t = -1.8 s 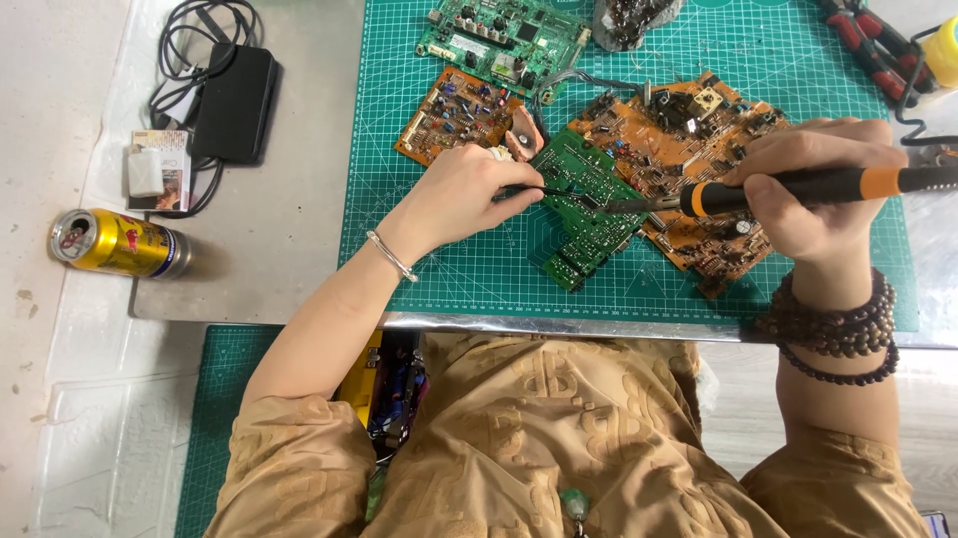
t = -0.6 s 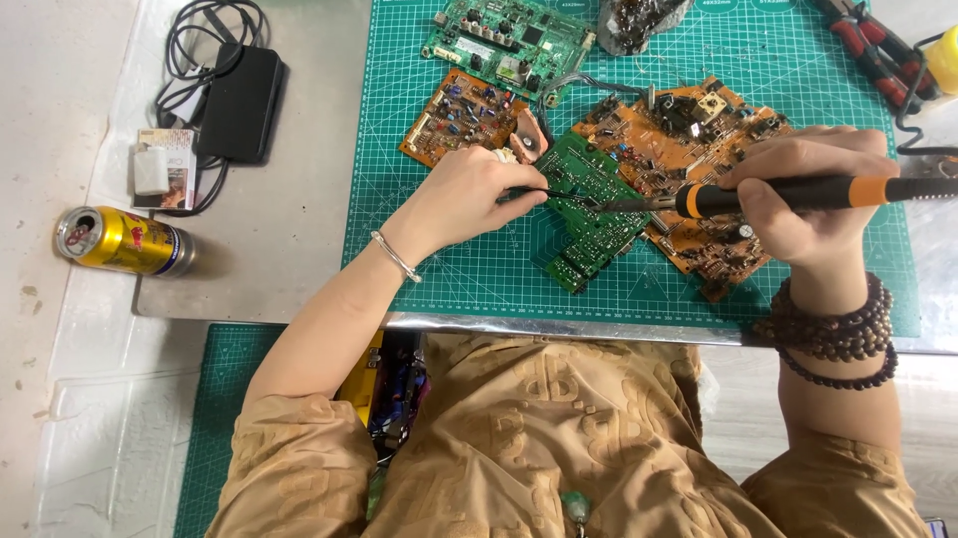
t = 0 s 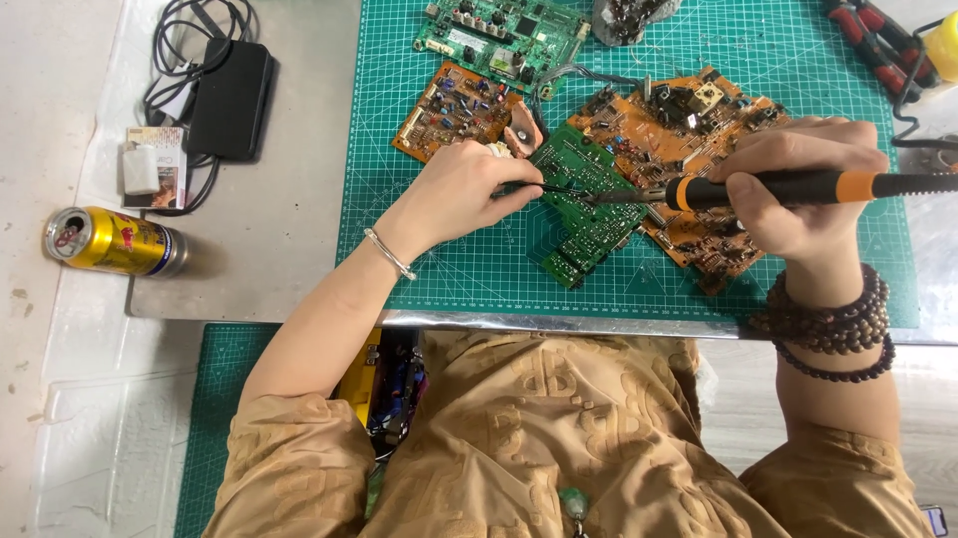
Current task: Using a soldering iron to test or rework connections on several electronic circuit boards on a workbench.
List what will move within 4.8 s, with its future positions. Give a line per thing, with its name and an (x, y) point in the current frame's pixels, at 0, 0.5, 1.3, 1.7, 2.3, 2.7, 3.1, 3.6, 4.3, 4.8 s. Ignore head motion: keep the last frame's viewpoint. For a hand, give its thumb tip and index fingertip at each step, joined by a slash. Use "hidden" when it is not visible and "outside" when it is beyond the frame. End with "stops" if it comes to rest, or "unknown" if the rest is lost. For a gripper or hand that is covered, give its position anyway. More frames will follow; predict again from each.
black and orange soldering iron: (741, 190) (755, 190) (758, 188) (756, 188) (759, 188) (762, 185) (763, 184) (764, 184) (766, 183) (773, 177)
right hand: (729, 168)/(727, 183) (752, 169)/(744, 176) (757, 167)/(750, 176) (755, 167)/(748, 176) (756, 164)/(747, 175) (760, 163)/(751, 169) (760, 163)/(749, 170) (760, 162)/(752, 171) (763, 162)/(750, 166) (779, 147)/(763, 158)

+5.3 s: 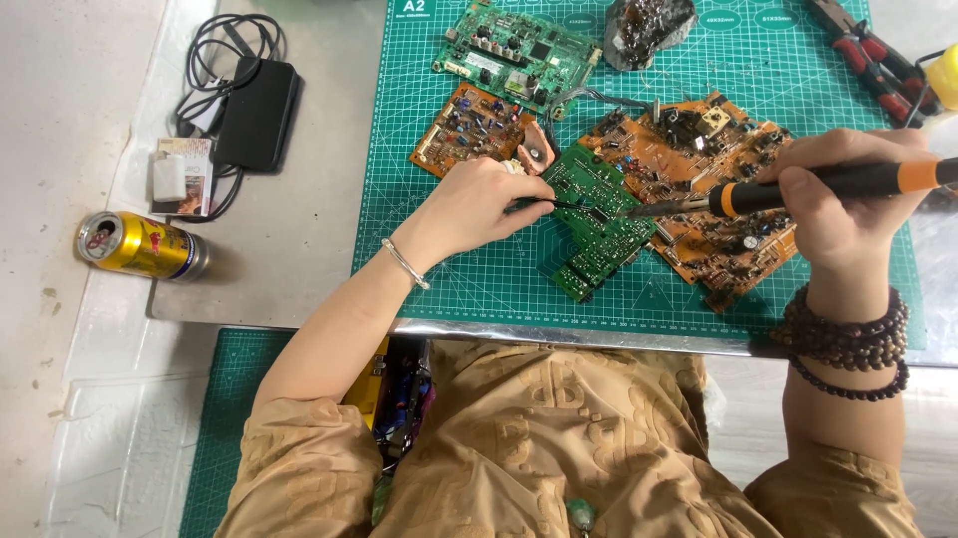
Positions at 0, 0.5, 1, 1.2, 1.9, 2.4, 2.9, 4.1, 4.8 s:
black and orange soldering iron: (784, 191) (782, 191) (787, 190) (790, 186) (799, 171) (887, 51) (821, 9) (808, 19) (801, 21)
right hand: (787, 165)/(776, 174) (784, 166)/(771, 174) (793, 161)/(780, 172) (803, 157)/(787, 167) (812, 134)/(797, 150) outside/(915, 48) outside/(832, 17) (781, 7)/(774, 70) (643, 260)/(637, 200)

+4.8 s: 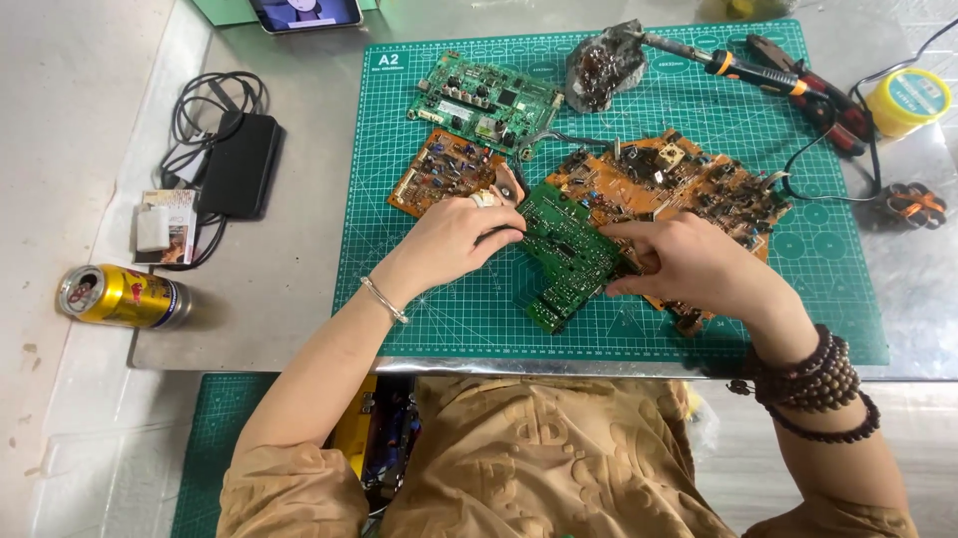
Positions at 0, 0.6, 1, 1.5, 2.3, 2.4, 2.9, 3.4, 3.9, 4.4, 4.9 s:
right hand: (612, 293)/(603, 235) (609, 296)/(591, 227) (609, 295)/(589, 226) (623, 264)/(607, 196) (609, 220)/(600, 190) (608, 219)/(599, 191) (606, 212)/(608, 184) (612, 200)/(610, 178) (600, 209)/(604, 186) stops

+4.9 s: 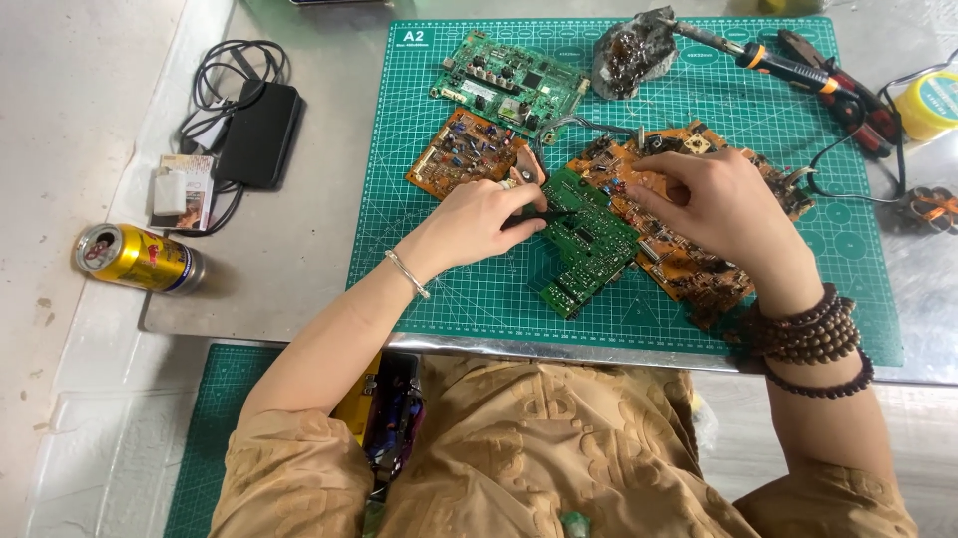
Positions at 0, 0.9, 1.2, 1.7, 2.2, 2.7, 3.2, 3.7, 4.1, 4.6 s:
left hand: (541, 226)/(539, 214) (532, 207)/(539, 208) (535, 214)/(541, 210) stops
right hand: (629, 195)/(635, 167) (646, 185)/(644, 168) (658, 197)/(646, 185) (652, 202)/(638, 193) (652, 204)/(647, 202) (662, 203)/(653, 202) (667, 217)/(651, 198) (664, 216)/(652, 194) (660, 218)/(646, 194) (656, 211)/(645, 200)

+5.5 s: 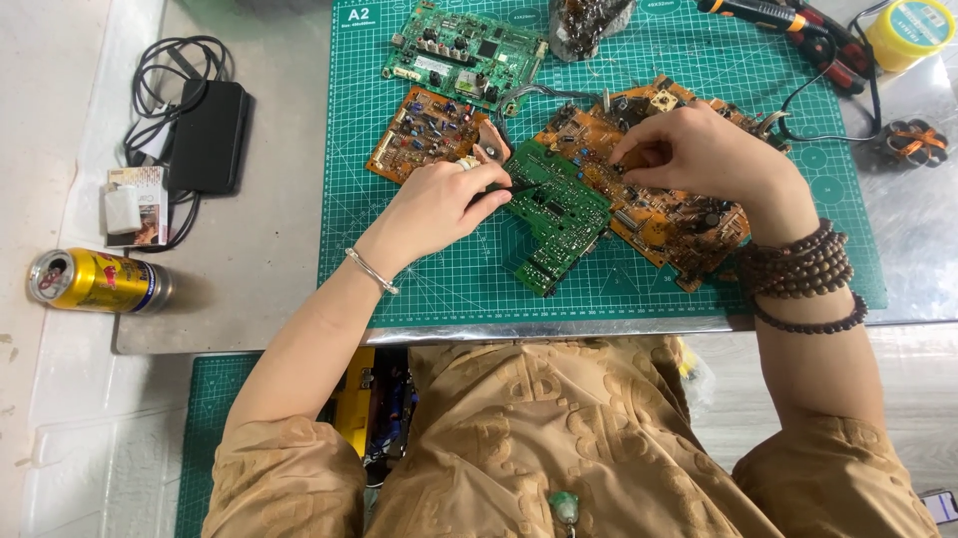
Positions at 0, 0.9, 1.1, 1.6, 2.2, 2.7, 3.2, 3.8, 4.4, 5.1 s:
right hand: (629, 178)/(620, 166) (625, 180)/(620, 170) (625, 178)/(621, 171) (622, 180)/(621, 167) (655, 144)/(660, 144) (671, 165)/(675, 170) (654, 175)/(648, 167) (650, 180)/(659, 175) (652, 173)/(650, 170) (654, 174)/(656, 176)

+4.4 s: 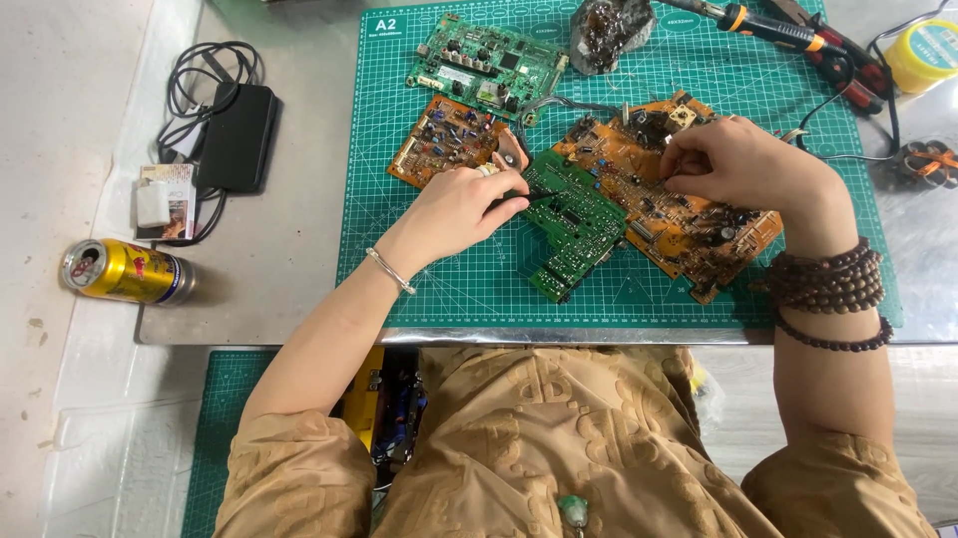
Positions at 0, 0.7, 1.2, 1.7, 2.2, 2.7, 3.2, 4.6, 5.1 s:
right hand: (670, 185)/(667, 182) (672, 185)/(673, 188) (663, 183)/(686, 192) (657, 182)/(713, 192) (660, 184)/(691, 203) (658, 183)/(697, 201) (656, 182)/(695, 202) (673, 191)/(695, 200) (670, 182)/(676, 182)

